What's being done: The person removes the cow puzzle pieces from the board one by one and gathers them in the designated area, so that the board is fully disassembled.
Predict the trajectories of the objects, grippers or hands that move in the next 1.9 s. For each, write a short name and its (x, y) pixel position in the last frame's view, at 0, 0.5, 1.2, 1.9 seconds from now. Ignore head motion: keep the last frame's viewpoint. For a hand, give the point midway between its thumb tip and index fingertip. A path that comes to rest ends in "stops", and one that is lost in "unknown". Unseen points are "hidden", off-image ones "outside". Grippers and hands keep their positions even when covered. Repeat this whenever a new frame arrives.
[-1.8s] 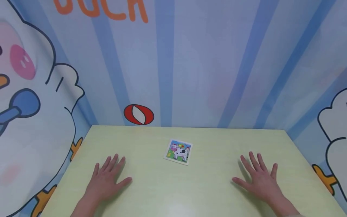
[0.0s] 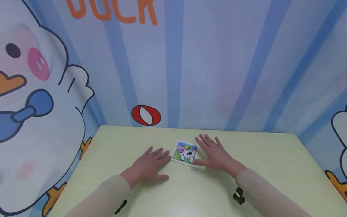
left hand: (170, 163) (172, 163) (175, 167) (178, 171)
right hand: (193, 147) (186, 149) stops

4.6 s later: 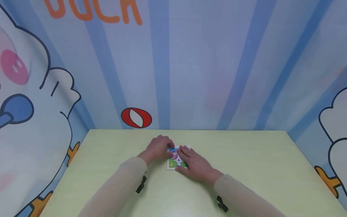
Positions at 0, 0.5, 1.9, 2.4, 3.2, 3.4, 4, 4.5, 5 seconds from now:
blue and pink cow-head puzzle piece: (172, 151) (172, 150) (173, 150) (174, 149) (156, 150) (149, 154) (135, 156) (132, 156) (132, 156)
left hand: (173, 149) (173, 148) (174, 147) (174, 146) (157, 145) (150, 147) (139, 150) (135, 150) (136, 153)

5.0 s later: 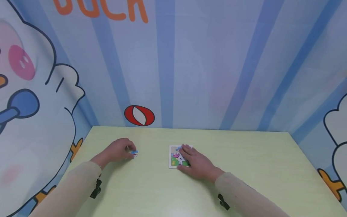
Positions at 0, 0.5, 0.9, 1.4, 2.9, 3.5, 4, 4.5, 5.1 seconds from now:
left hand: (138, 151) (138, 150) (151, 146) (169, 146) (177, 149) (177, 149) (177, 148) (178, 146) (178, 145)

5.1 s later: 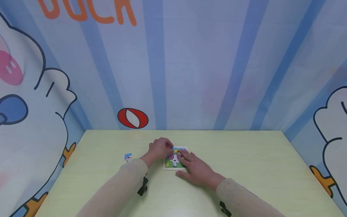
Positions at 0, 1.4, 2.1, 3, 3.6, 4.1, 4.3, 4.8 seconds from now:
blue and yellow puzzle piece: (176, 151) (166, 147) (149, 152) (141, 155) stops
left hand: (173, 146) (163, 143) (147, 147) (139, 150) stops

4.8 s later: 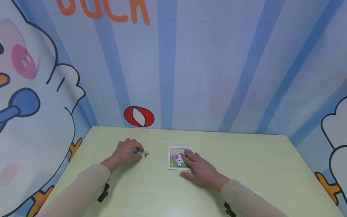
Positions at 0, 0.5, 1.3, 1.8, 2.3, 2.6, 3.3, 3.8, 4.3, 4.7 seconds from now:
left hand: (144, 151) (150, 148) (171, 148) (177, 148) (182, 151) stops

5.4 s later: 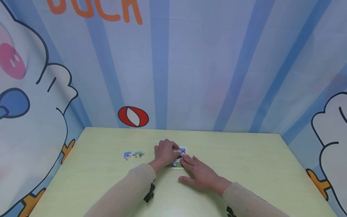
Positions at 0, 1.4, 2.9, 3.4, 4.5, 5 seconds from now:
blue windmill corner puzzle piece: (182, 151) (182, 151) (184, 150) (182, 148) (155, 146) (152, 151)
left hand: (178, 147) (179, 150) (180, 147) (179, 146) (154, 144) (150, 148)

